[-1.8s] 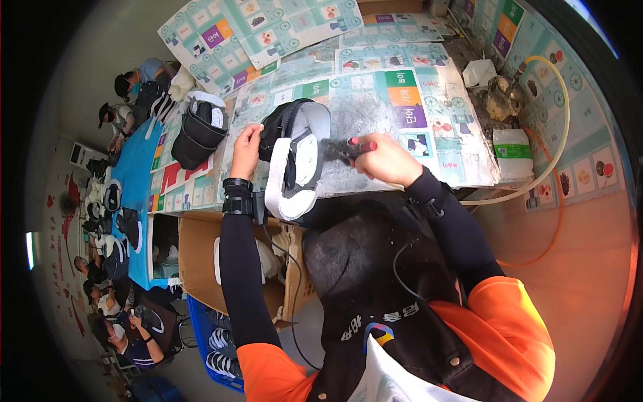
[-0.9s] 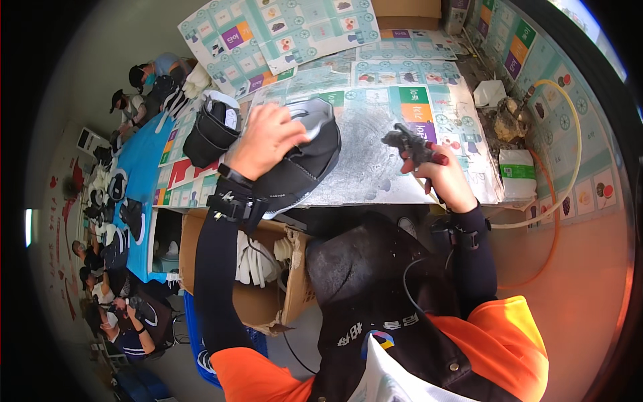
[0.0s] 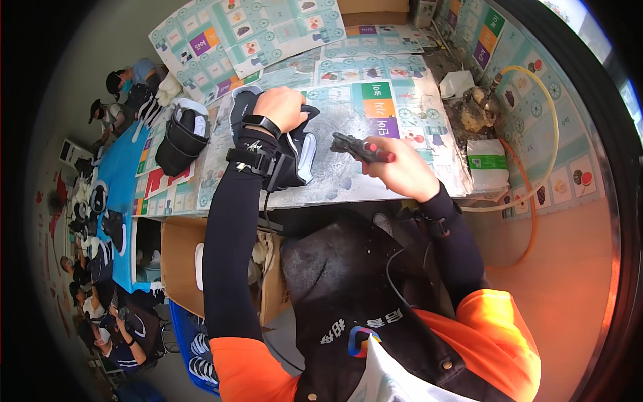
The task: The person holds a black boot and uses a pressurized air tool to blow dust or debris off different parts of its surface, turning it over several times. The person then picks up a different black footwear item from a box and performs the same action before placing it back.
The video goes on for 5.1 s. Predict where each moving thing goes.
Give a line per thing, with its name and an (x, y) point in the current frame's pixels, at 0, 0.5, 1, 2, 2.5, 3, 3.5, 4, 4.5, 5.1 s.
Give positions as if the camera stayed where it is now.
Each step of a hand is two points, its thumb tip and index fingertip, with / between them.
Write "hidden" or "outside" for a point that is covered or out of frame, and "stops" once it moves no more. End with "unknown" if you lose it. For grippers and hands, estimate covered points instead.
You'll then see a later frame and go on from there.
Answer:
black boot upper with grey lining: (281, 141) (283, 144) (273, 133) (263, 110) (275, 122) (284, 135) (284, 136) (286, 137) (269, 133) (276, 161)
black and red air spray gun: (362, 150) (337, 164) (350, 158) (343, 148) (350, 143) (362, 156) (352, 169) (363, 160) (389, 153) (421, 154)
left hand: (303, 116)/(299, 109) (303, 116)/(300, 109) (280, 101)/(282, 100) (305, 115)/(299, 109) (283, 140)/(270, 125) (302, 159)/(297, 151) (297, 160)/(293, 152) (300, 159)/(295, 151) (237, 148)/(236, 146) (222, 189)/(228, 181)
right hand: (375, 170)/(368, 162) (350, 172)/(348, 167) (360, 170)/(356, 166) (355, 157)/(352, 157) (357, 163)/(352, 158) (371, 170)/(370, 166) (365, 184)/(361, 182) (371, 176)/(369, 172) (398, 169)/(398, 161) (318, 153)/(328, 144)

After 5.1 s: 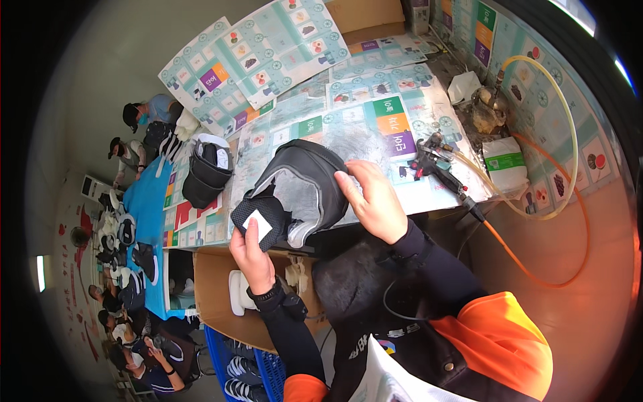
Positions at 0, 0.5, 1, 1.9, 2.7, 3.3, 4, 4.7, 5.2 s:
black boot upper with grey lining: (296, 191) (292, 210) (308, 185) (279, 187) (284, 178) stops
black and red air spray gun: (434, 164) (434, 164) (434, 150) (383, 182) (375, 182) (389, 184) (378, 196) (353, 188) (349, 189)
left hand: (249, 222)/(253, 214) (235, 226)/(241, 220) (285, 172)/(273, 154) (283, 161)/(256, 161) outside/(213, 354) (204, 268)/(174, 272) (257, 204)/(252, 197) (286, 173)/(273, 174) (278, 167)/(269, 169)
right hand: (336, 179)/(345, 168) (381, 168)/(385, 147) (437, 167)/(443, 156) (400, 185)/(393, 173) (393, 190)/(387, 178) (404, 192)/(398, 181) (394, 210)/(386, 194) (354, 208)/(349, 199) (352, 211)/(348, 203)

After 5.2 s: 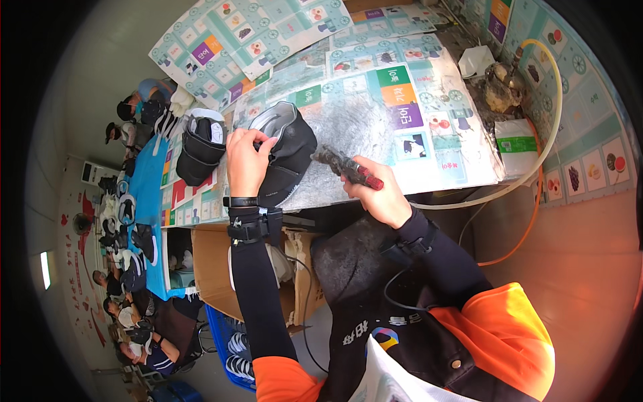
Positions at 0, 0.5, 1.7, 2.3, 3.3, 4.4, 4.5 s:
black boot upper with grey lining: (284, 149) (285, 148) (289, 150) (278, 143) (286, 149) (98, 187) (77, 211)
black and red air spray gun: (347, 167) (364, 170) (378, 200) (390, 187) (373, 189) (450, 118) (450, 122)
left hand: (272, 140)/(262, 142) (256, 123)/(237, 142) (261, 135)/(254, 132) (246, 122)/(250, 111) (261, 134)/(264, 123) (91, 253)/(97, 251) (72, 322)/(76, 334)
right hand: (351, 188)/(347, 179) (369, 190)/(368, 186) (384, 217)/(382, 207) (394, 205)/(387, 192) (385, 204)/(380, 195) (457, 124)/(459, 96) (453, 133)/(451, 108)

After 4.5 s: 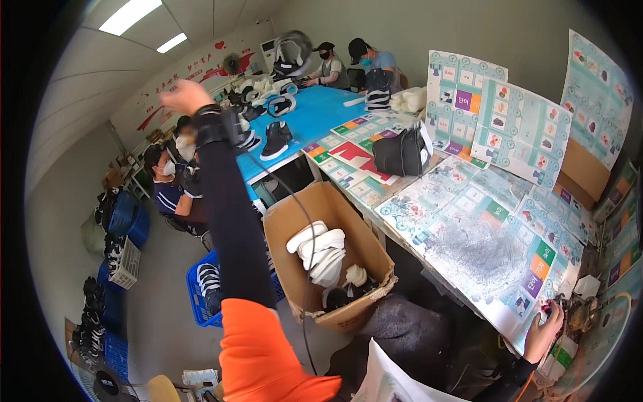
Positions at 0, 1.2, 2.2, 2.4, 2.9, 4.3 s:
black and red air spray gun: (552, 310) (528, 313) stops
left hand: (177, 84)/(165, 93) (275, 269)/(282, 285) (343, 292)/(339, 291) (349, 297)/(346, 303) (347, 299)/(345, 292) (367, 308)/(362, 302)
right hand: (542, 318)/(556, 302) (519, 302)/(519, 295) (521, 300)/(519, 296) (523, 300)/(521, 296) (516, 298)/(522, 300) (515, 294)/(518, 285)

